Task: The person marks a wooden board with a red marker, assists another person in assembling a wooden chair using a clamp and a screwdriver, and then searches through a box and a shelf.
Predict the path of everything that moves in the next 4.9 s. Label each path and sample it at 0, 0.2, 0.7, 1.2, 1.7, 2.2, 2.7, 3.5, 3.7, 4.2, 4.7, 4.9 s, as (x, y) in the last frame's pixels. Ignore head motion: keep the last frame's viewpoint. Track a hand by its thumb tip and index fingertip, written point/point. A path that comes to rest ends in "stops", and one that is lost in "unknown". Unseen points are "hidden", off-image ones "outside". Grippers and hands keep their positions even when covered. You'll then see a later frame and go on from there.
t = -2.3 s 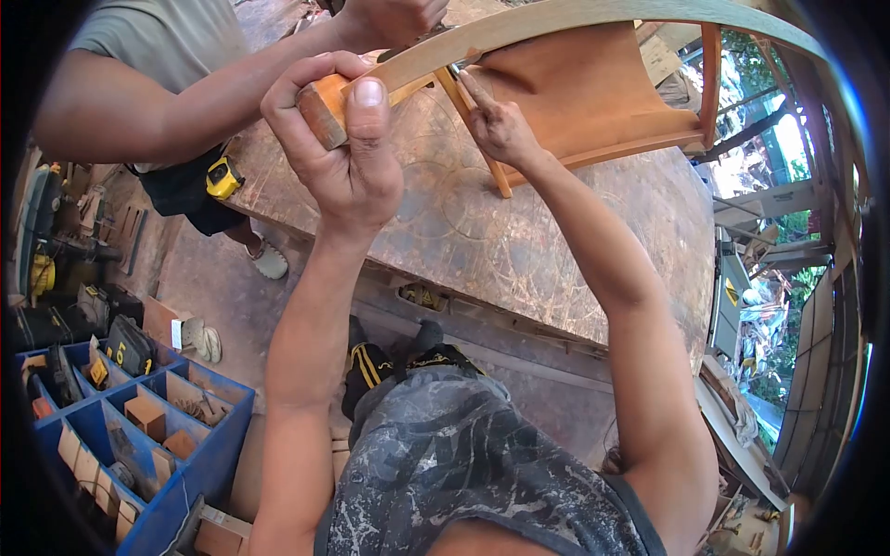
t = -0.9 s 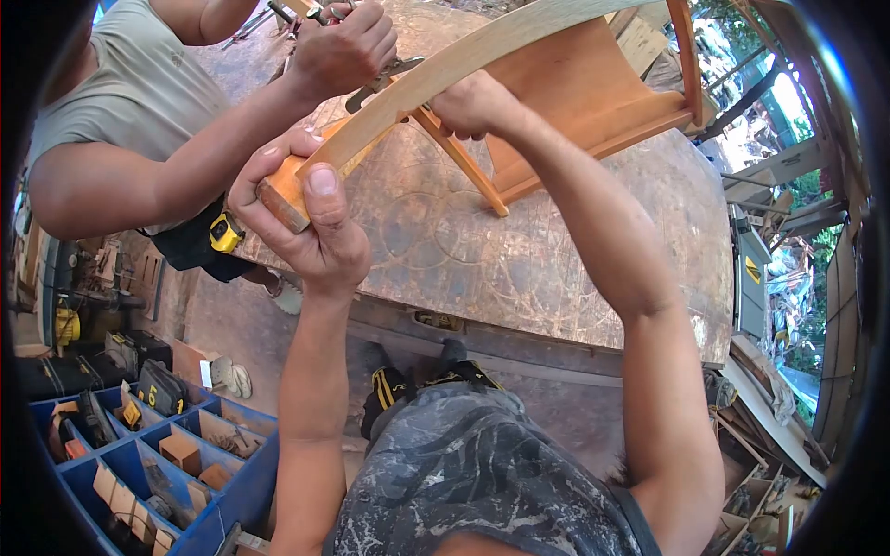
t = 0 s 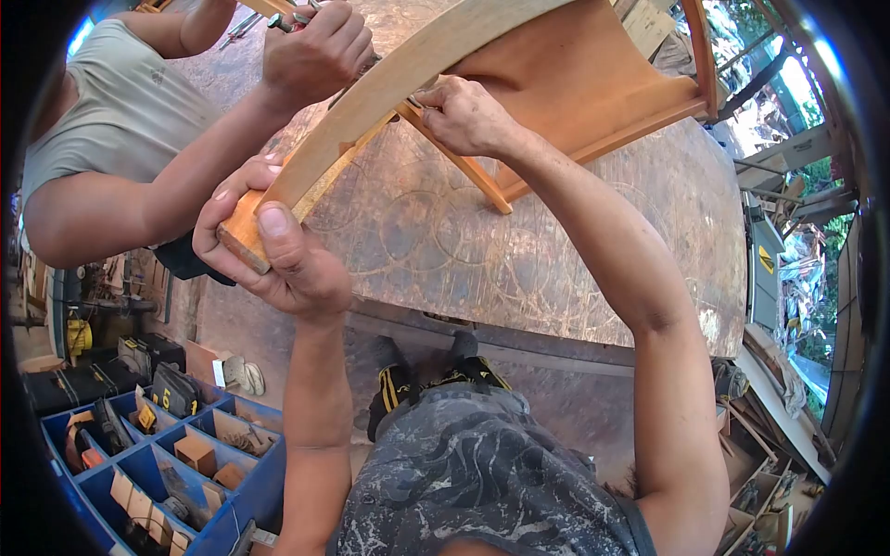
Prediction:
wooden folding chair with leather seat: (528, 76) (527, 79) (522, 81) (527, 76) (487, 78) (381, 147) (493, 58) (581, 58) (581, 54) (587, 69) (590, 78) (589, 79)
left hand: (270, 208)/(229, 190) (268, 211)/(225, 192) (268, 213)/(224, 191) (260, 213)/(221, 189) (259, 195)/(220, 179) (262, 211)/(216, 191) (254, 208)/(212, 188) (229, 197)/(221, 176) (227, 192)/(216, 170) (229, 217)/(226, 187) (235, 223)/(223, 198) (233, 221)/(222, 199)
right hand: (433, 110)/(424, 107) (434, 114)/(419, 102) (439, 121)/(422, 106) (443, 126)/(427, 102) (435, 96)/(434, 90) (393, 109)/(403, 119) (422, 106)/(424, 106) (452, 112)/(432, 88) (454, 109)/(435, 85) (437, 115)/(424, 92) (414, 108)/(400, 94) (416, 112)/(404, 96)

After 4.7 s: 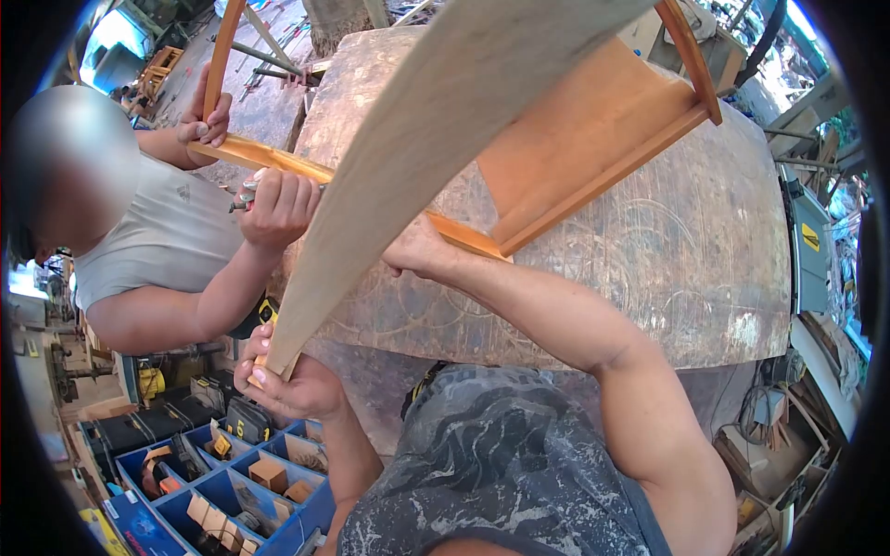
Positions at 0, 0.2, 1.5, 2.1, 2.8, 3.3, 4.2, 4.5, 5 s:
wooden folding chair with leather seat: (535, 150) (536, 149) (509, 142) (505, 128) (501, 149) (500, 141) (506, 147) (498, 147) (495, 146)
left hand: (259, 372)/(248, 356) (258, 372)/(247, 358) (254, 370)/(248, 352) (260, 373)/(251, 357) (295, 357)/(259, 311) (319, 186)/(293, 174) (325, 175)/(320, 174) (302, 170)/(292, 170) (299, 169)/(280, 171)
right hand: (375, 227)/(367, 204) (379, 228)/(371, 205) (423, 222)/(385, 192) (383, 228)/(374, 201) (392, 222)/(374, 189) (384, 211)/(375, 186) stops

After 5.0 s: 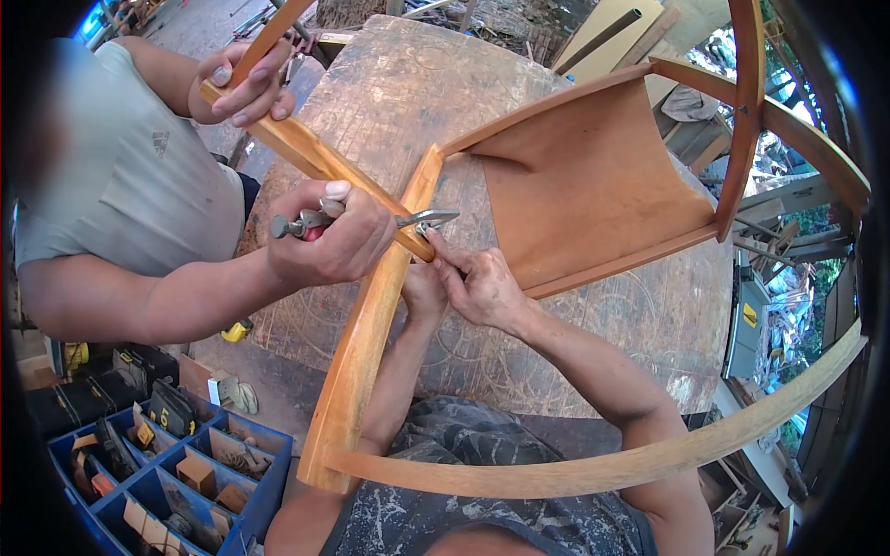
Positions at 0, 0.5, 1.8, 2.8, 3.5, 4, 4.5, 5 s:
small metal wrench: (430, 239) (432, 239) (573, 381) (563, 395) hidden hidden hidden hidden
left hand: (383, 202)/(343, 189) (375, 197)/(322, 177) (437, 448)/(406, 428) (418, 496)/(402, 487) (416, 382)/(414, 381) unknown
right hand: (450, 266)/(436, 234) (453, 262)/(441, 231) (560, 409)/(572, 393) (562, 425)/(574, 412) (565, 408)/(571, 401) unknown

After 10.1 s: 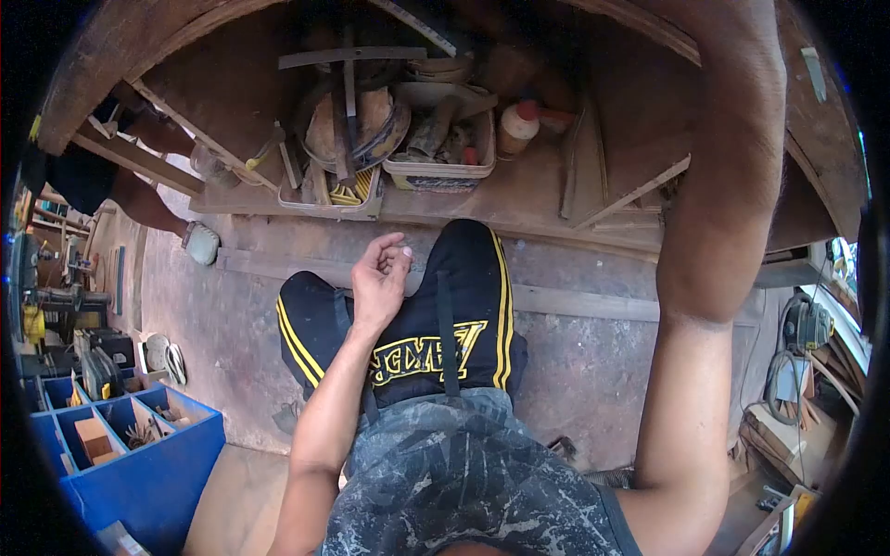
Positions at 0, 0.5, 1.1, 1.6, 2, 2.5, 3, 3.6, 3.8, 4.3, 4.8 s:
left hand: (407, 252)/(401, 239) (383, 248)/(376, 234) (346, 247)/(329, 226) (311, 271)/(298, 254) (282, 292)/(273, 272) (231, 270)/(245, 268) (142, 237)/(144, 212) unknown

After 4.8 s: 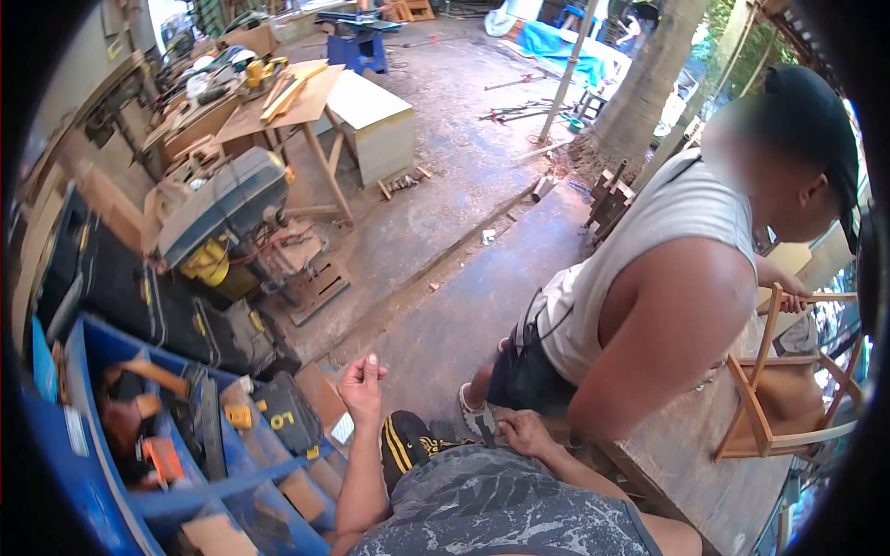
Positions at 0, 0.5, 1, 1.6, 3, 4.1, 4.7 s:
left hand: (375, 359)/(379, 359) (415, 229)/(420, 231) (424, 142)/(429, 147) (414, 93)/(419, 97) (414, 56)/(417, 57) (460, 21)/(459, 21) (470, 7)/(470, 9)
right hand: (503, 425)/(502, 424) (418, 251)/(425, 227) (425, 152)/(426, 140) (416, 92)/(414, 91) (418, 52)/(410, 51) (488, 66)/(491, 67) (490, 48)/(491, 51)

